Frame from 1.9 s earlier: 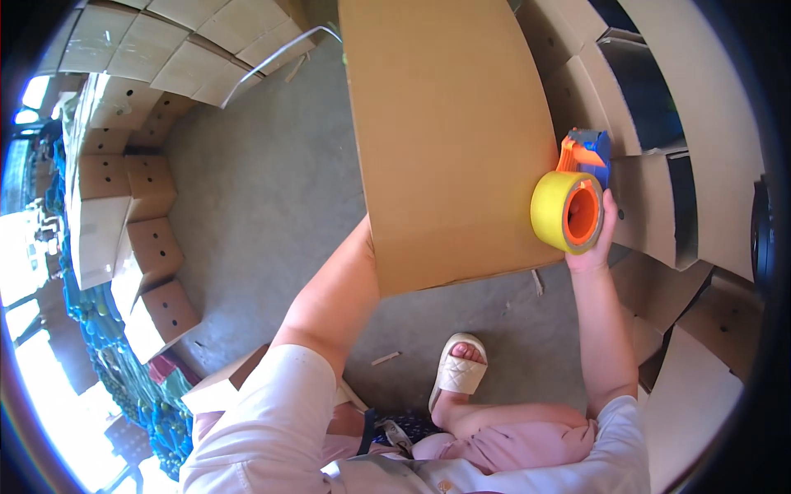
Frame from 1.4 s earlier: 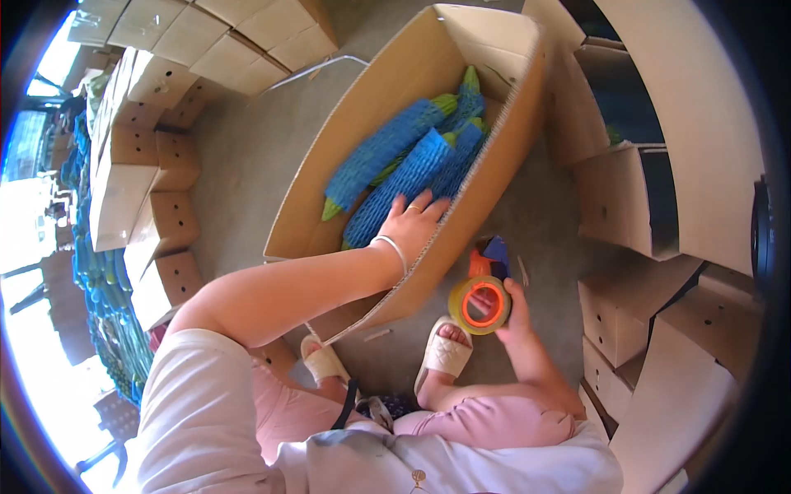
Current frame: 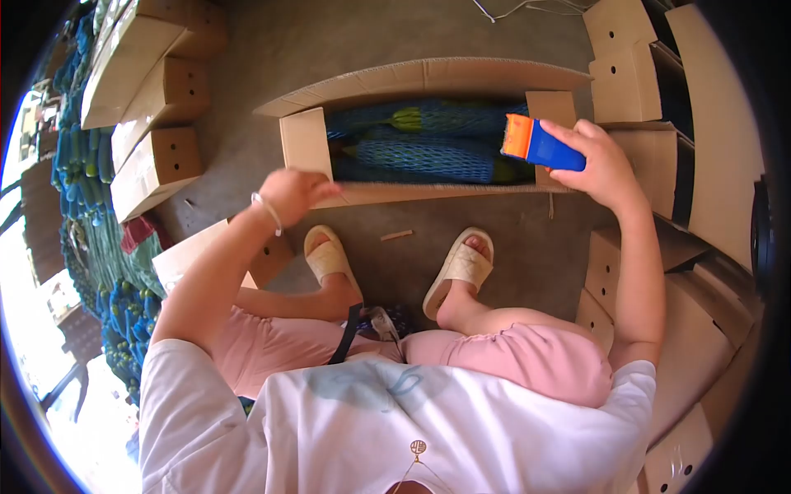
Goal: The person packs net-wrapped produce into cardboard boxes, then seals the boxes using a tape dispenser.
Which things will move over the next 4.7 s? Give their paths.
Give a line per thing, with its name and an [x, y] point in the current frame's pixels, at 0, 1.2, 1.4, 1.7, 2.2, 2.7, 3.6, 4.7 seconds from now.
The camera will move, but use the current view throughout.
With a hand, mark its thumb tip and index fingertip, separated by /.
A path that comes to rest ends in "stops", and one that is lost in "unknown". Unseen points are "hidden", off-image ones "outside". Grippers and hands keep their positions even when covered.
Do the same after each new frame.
blue and orange tape dispenser: [541, 143] [456, 93] [400, 113] [399, 115] [403, 117] [399, 115] [562, 158] [557, 181]
long cardboard box: [426, 136] [439, 137] [437, 131] [437, 131] [437, 131] [437, 131] [456, 134] [402, 144]
left hand: [339, 198]/[325, 189] [360, 82]/[335, 81] [336, 82]/[325, 86] [355, 102]/[374, 108] [280, 104]/[287, 110] [337, 90]/[341, 99] [466, 90]/[455, 66] [508, 148]/[511, 111]
right hand: [564, 170]/[546, 118] [481, 132]/[469, 66] [431, 144]/[401, 92] [429, 153]/[400, 95] [435, 148]/[400, 98] [425, 144]/[396, 98] [579, 189]/[565, 144] [573, 211]/[560, 172]

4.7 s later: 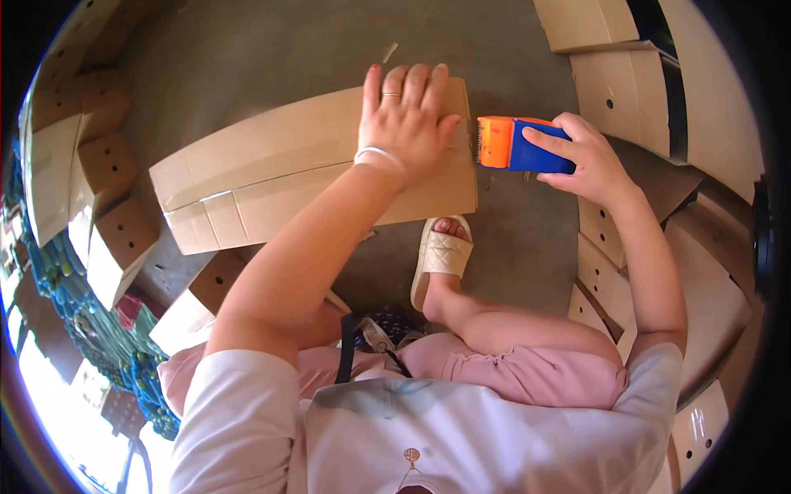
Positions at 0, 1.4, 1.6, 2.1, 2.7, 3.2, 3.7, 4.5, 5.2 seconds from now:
blue and orange tape dispenser: [522, 144] [512, 152] [550, 96] [613, 239] [571, 236] [580, 249] [537, 114] [514, 54] [489, 115]
long cardboard box: [315, 163] [315, 154] [373, 154] [438, 189] [454, 214] [460, 199] [409, 189] [375, 81] [384, 71]
left hand: [448, 122]/[439, 74] [165, 197]/[168, 206] [240, 229]/[219, 229] [404, 198]/[384, 138] [559, 177]/[554, 190] [477, 107]/[474, 103] [487, 226]/[501, 163] [393, 90]/outside [386, 82]/outside
right hand: [550, 176]/[524, 135] [510, 162]/[522, 120] [548, 106]/[565, 76] [609, 259]/[640, 229] [554, 279]/[599, 236] [561, 286]/[597, 248] [534, 138]/[555, 88] [506, 96]/[528, 45] [480, 102]/[484, 84]

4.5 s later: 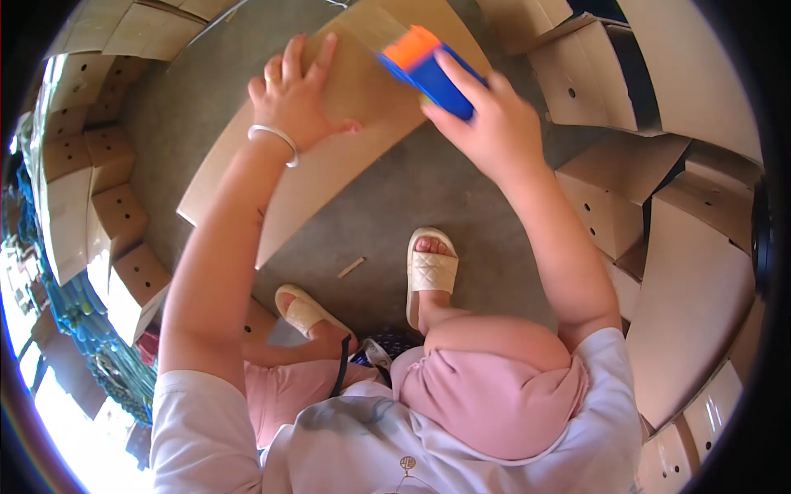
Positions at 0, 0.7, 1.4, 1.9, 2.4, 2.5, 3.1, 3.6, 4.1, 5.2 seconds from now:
blue and orange tape dispenser: [431, 72] [449, 131] [484, 217] [587, 200] [352, 387] [349, 384] [388, 342] [398, 358] [426, 336] [263, 251]
long cardboard box: [328, 123] [337, 112] [366, 191] [369, 212] [375, 244] [375, 244] [375, 244] [375, 244] [442, 194] [295, 169]
left hand: [344, 128]/[330, 38] [339, 122]/[323, 36] [309, 300]/[259, 233] [357, 319]/[343, 287] [303, 322]/[327, 328] [306, 316]/[324, 318] [325, 298]/[362, 309] [262, 213]/[276, 213] [349, 221]/[350, 214] [256, 257]/[216, 215]
right hand: [432, 113]/[442, 59] [435, 121]/[442, 102] [516, 206]/[497, 199] [599, 197]/[603, 144] [384, 397]/[341, 402] [379, 395]/[341, 398] [403, 366]/[390, 350] [412, 383]/[402, 356] [431, 366]/[432, 329] [279, 278]/[260, 229]

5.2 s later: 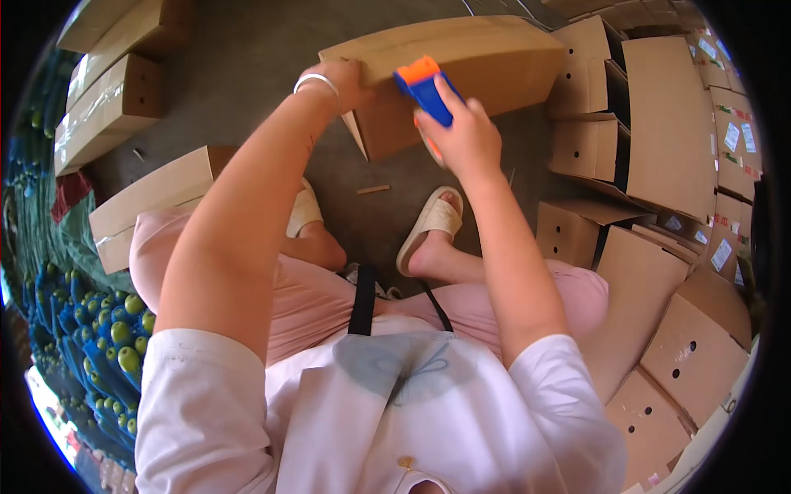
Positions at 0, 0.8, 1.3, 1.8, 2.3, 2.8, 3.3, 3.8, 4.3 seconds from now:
blue and orange tape dispenser: [428, 94] [398, 116] [535, 172] [568, 149] [526, 123] [389, 30] [351, 110] [359, 74] [375, 84]
long cardboard box: [445, 77] [421, 51] [458, 76] [442, 77] [413, 59] outside stops
long cardboard box: [154, 195] [154, 195] [154, 195] [154, 195] [154, 195] [154, 195] [164, 217] [131, 179] [207, 137]
left hand: [374, 105]/[355, 56] [336, 70]/[336, 7] [394, 153]/[422, 103] [330, 95]/[354, 54] [302, 61]/[319, 15] [141, 168]/[125, 166] [159, 248]/[177, 234] [195, 131]/[206, 121] [131, 207]/[122, 216]
right hand: [419, 120]/[439, 81] [393, 117]/[406, 98] [525, 163]/[516, 145] [584, 149]/[576, 139] [550, 123]/[535, 119] [403, 5]/[386, 8] [356, 93]/[352, 85] [370, 56]/[369, 40] [390, 67]/[392, 43]

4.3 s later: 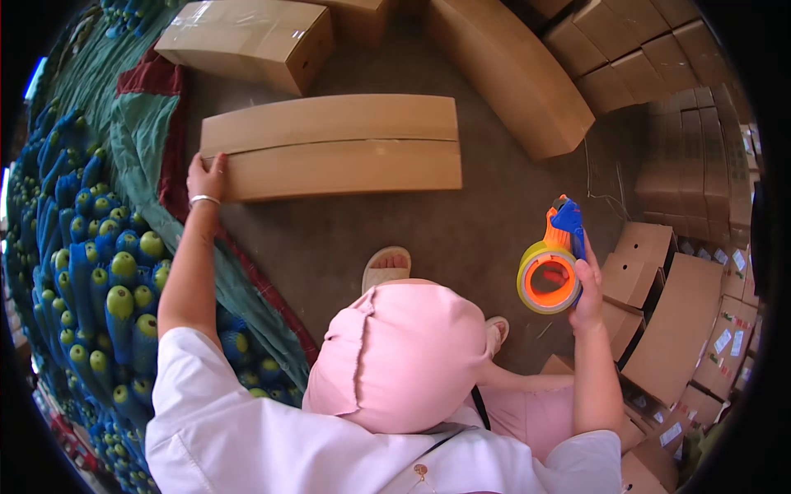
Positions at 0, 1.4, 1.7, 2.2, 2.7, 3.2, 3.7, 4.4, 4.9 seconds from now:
blue and orange tape dispenser: [556, 256] [594, 350] [611, 364] [611, 392] [599, 353] [583, 329] [573, 353] [542, 359] [594, 253]
long cardboard box: [331, 148] [521, 244] [523, 247] [520, 281] [505, 284] [505, 284] [505, 284] [520, 296] [539, 245]
left hand: [218, 155]/[199, 153] [484, 279]/[519, 232] [486, 284]/[521, 246] [478, 319]/[512, 306] [567, 291]/[557, 289] [585, 286]/[576, 302] [597, 239]/[586, 239] [538, 246]/[529, 237] [529, 288]/[563, 251]
right hand: [583, 263]/[576, 228] [583, 373]/[601, 353] [597, 380]/[620, 363] [599, 405]/[620, 390] [580, 370]/[611, 357] [563, 345]/[595, 336] [553, 370]/[584, 352] [523, 373]/[554, 360] [592, 261]/[603, 248]

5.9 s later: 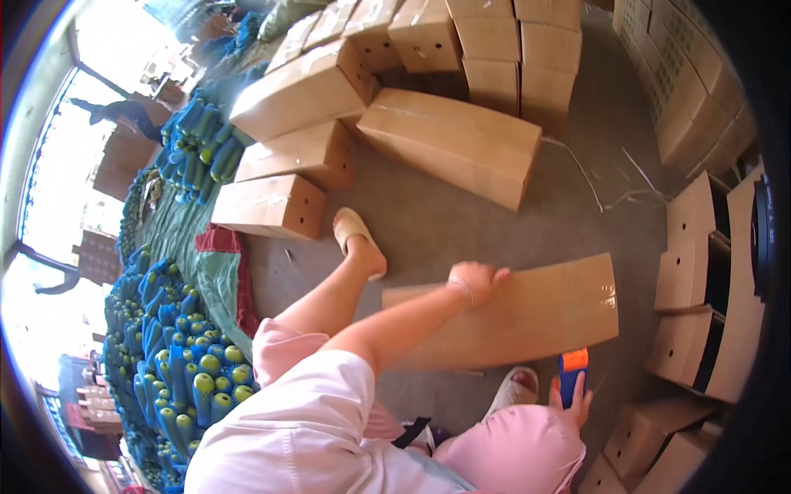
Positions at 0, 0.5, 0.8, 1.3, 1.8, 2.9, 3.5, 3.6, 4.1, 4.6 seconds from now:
blue and orange tape dispenser: [572, 375] [582, 318] [564, 273] stops
long cardboard box: [507, 315] [495, 306] [478, 300] stops
left hand: [509, 273]/[489, 283] [495, 264]/[482, 260] [518, 309]/[522, 240] stops
right hand: [555, 398]/[583, 378] [573, 345]/[595, 312] [562, 298]/[578, 261] [557, 293]/[575, 258] [566, 285]/[575, 259] [564, 287]/[583, 251] stops

